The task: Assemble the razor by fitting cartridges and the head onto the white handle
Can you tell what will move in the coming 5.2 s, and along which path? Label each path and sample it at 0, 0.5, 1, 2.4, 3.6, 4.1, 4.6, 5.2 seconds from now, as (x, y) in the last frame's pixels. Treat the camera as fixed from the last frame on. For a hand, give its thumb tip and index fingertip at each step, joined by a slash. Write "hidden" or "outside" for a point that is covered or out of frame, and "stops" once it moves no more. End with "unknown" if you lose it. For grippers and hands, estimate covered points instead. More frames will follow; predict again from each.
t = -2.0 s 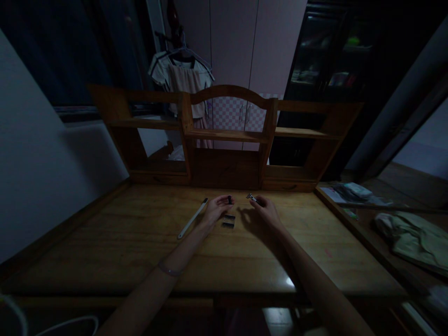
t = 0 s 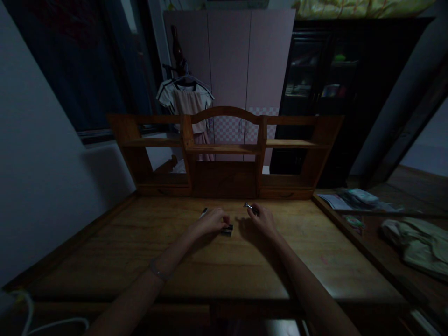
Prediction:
white toothbrush with dark bristles: (202, 214) (202, 214) (202, 214) (202, 214) (202, 214) (194, 227) (203, 214) (214, 198)
left hand: (227, 226)/(230, 226) (227, 226)/(229, 226) (225, 227)/(228, 227) (224, 227)/(226, 221) (224, 228)/(226, 219) (200, 220)/(196, 217) unknown

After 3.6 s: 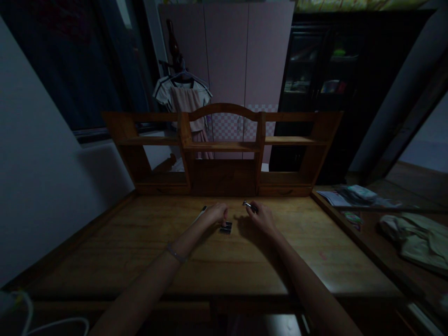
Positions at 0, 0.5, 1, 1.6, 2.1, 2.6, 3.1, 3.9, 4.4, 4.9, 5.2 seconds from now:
white toothbrush with dark bristles: (200, 214) (193, 225) (202, 212) (212, 196) (224, 203) (224, 203) (222, 202) (220, 204) (219, 205) stops
left hand: (223, 225)/(225, 217) (199, 218)/(195, 216) unknown
right hand: (249, 207)/(249, 209) (249, 208)/(248, 209) (248, 207)/(247, 209) (247, 205)/(246, 207) (245, 205)/(244, 206) (245, 206)/(242, 206) (244, 207)/(242, 206) (244, 207)/(243, 209) (243, 208)/(241, 207) stops

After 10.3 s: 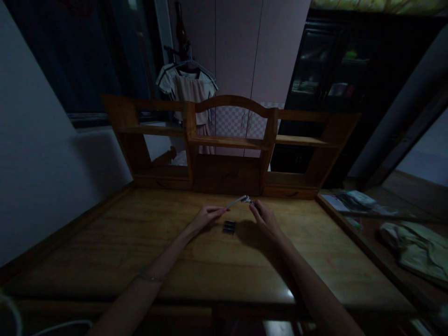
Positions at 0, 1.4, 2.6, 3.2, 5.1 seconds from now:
razor handle with metal head: (252, 203) (253, 210) (254, 211) (253, 208) (266, 203)
left hand: (225, 210)/(229, 211) (229, 218)/(234, 218) stops
right hand: (253, 208)/(252, 211) (251, 212)/(249, 214) (251, 211)/(249, 212) (250, 211)/(247, 220) (265, 204)/(260, 205)

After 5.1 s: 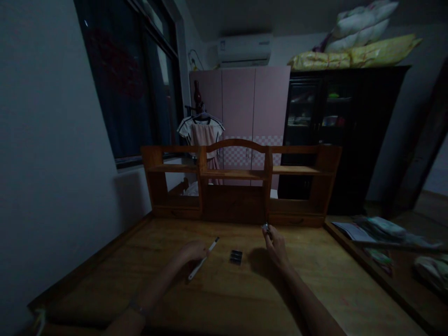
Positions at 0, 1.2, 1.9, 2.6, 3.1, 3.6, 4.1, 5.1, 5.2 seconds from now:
razor handle with metal head: (267, 231) (265, 232) (259, 232) (258, 232) (256, 235) (248, 242) (246, 243) stops
black razor cartridge: (237, 252) (237, 252) (237, 252) (238, 252) (239, 239) stops
right hand: (266, 231)/(263, 232) (263, 232)/(262, 234) (258, 233)/(258, 236) (257, 234)/(256, 237) (255, 236)/(255, 240) (248, 243)/(248, 249) (248, 244)/(248, 252) (247, 242)/(246, 249) (247, 242)/(246, 249)

